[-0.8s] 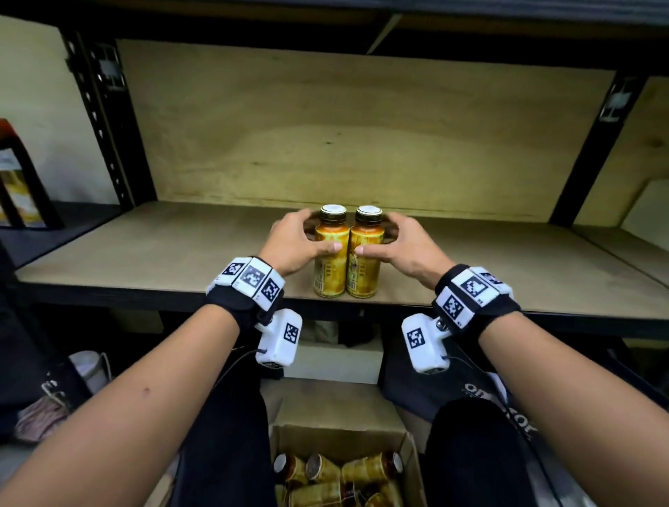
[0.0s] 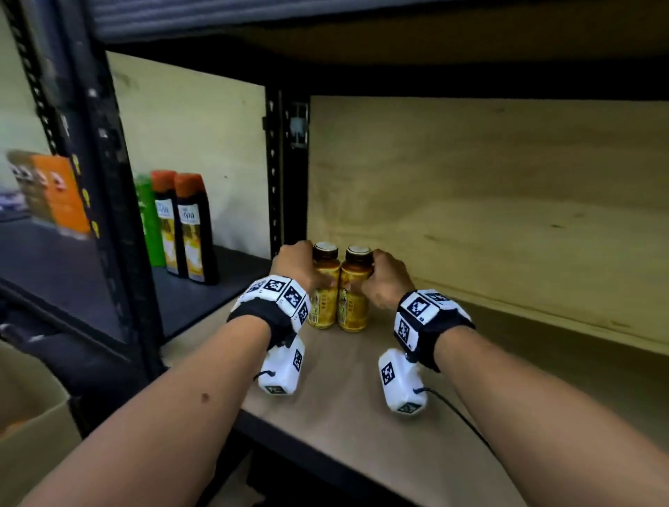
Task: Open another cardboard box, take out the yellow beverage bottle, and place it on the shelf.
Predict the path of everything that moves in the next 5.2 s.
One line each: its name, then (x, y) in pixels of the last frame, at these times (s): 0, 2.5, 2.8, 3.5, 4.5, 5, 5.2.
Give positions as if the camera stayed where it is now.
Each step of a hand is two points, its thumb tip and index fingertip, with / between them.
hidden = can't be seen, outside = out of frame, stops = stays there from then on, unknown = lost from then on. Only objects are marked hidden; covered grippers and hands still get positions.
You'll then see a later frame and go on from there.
yellow beverage bottle: (324, 287) hidden hidden hidden (297, 230) stops
yellow beverage bottle: (354, 291) hidden hidden hidden (326, 252) stops
yellow beverage bottle: hidden hidden outside outside (574, 491) (502, 427) (424, 350)
yellow beverage bottle: hidden outside outside outside outside (580, 462) (473, 366)
right hand: (340, 286)/(359, 263) outside outside outside outside (551, 453)/(558, 387) (451, 361)/(466, 317)

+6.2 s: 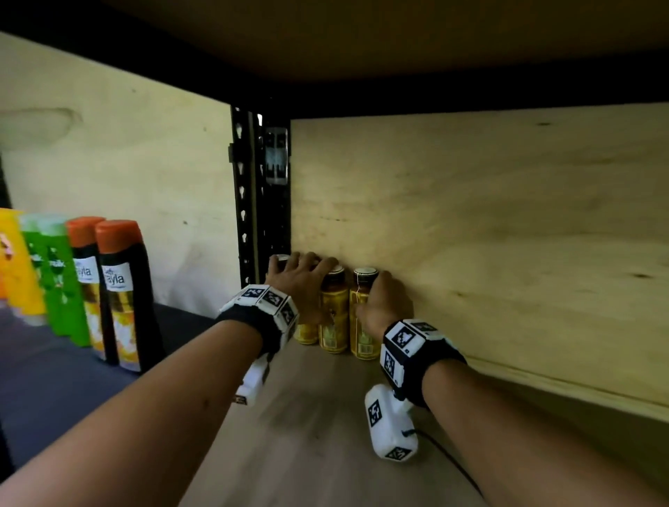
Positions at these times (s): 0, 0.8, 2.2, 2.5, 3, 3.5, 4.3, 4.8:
yellow beverage bottle: (334, 312) (334, 321) hidden hidden hidden hidden (328, 295) (328, 295)
left hand: (335, 316)/(337, 258) (353, 305)/(348, 275) unknown
right hand: (358, 302)/(377, 283) (405, 351)/(413, 312) unknown

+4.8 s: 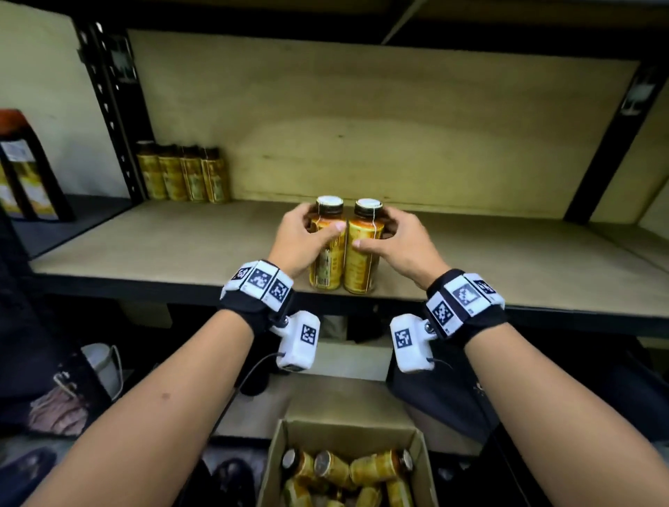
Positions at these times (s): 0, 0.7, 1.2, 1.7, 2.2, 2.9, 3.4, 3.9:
yellow beverage bottle: (327, 245) (262, 205) (237, 182) (237, 181) (234, 175) stops
yellow beverage bottle: (364, 248) (285, 209) (257, 188) (258, 182) (255, 175) stops
left hand: (344, 225)/(331, 212) (270, 192)/(253, 177) (241, 163)/(228, 150) (238, 167)/(228, 145) (270, 200)/(265, 191) (330, 426)/(324, 428) (336, 462)/(318, 477) (338, 457)/(328, 469)
right hand: (352, 244)/(364, 213) (273, 203)/(288, 183) (246, 180)/(261, 164) (247, 176)/(263, 159) (297, 222)/(301, 208) (364, 428)/(374, 425) (380, 448)/(385, 462) (380, 448)/(392, 468)

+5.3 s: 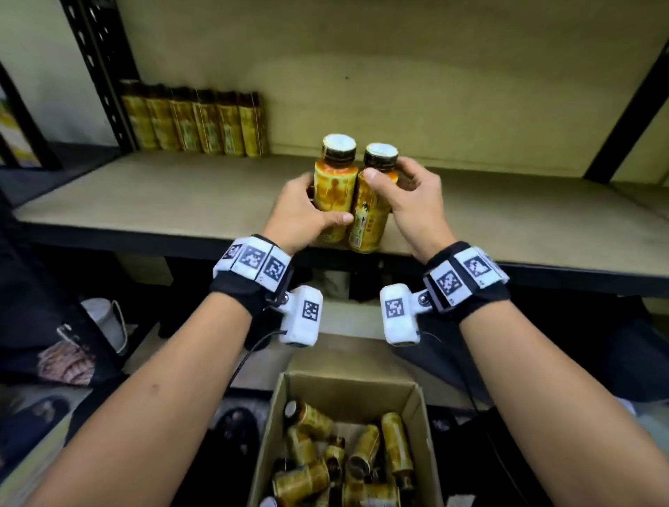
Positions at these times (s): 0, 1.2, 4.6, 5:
yellow beverage bottle: (334, 189) (281, 135) hidden hidden
yellow beverage bottle: (373, 199) (301, 143) hidden hidden
left hand: (355, 217)/(338, 191) (285, 126)/(280, 95) unknown
right hand: (369, 175)/(374, 165) (290, 137)/(308, 118) unknown

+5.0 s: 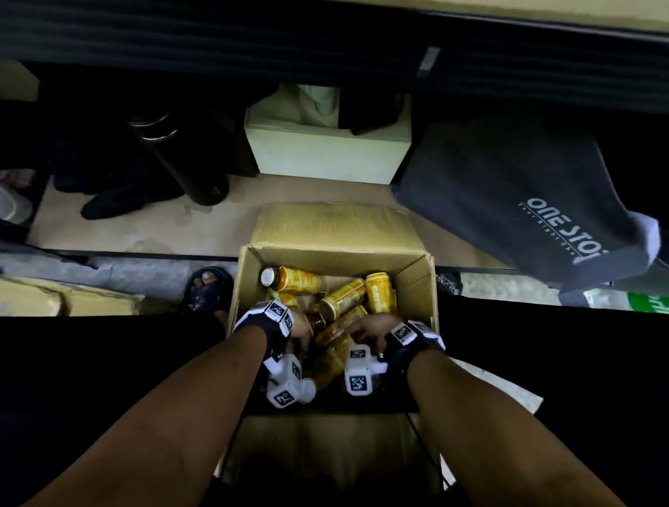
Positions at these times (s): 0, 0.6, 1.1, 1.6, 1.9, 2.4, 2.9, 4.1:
yellow beverage bottle: hidden hidden (308, 336) (320, 277) hidden hidden outside outside
yellow beverage bottle: hidden (380, 320) (360, 331) (383, 219) outside outside outside outside
right hand: (347, 331)/(351, 326) (371, 296)/(392, 294) (350, 310)/(363, 309) (383, 217)/(386, 188) unknown

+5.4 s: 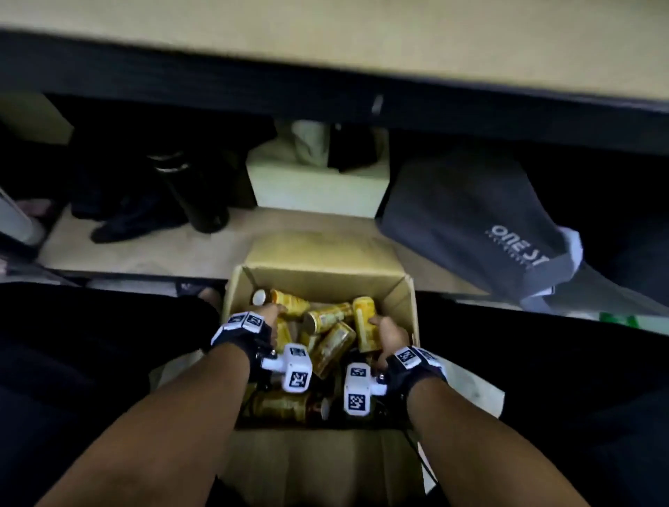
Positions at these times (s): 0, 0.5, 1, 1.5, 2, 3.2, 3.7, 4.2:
yellow beverage bottle: (281, 302) (284, 298) (293, 293) (322, 214) outside outside outside outside
yellow beverage bottle: hidden (358, 371) (363, 302) (389, 211) outside outside outside outside
left hand: (281, 307)/(273, 323) (288, 290)/(290, 303) (311, 298)/(298, 283) (352, 184)/(342, 156) outside outside outside outside
right hand: (362, 322)/(368, 332) (346, 337)/(362, 356) (352, 300)/(377, 296) (357, 182)/(389, 158) outside outside outside outside

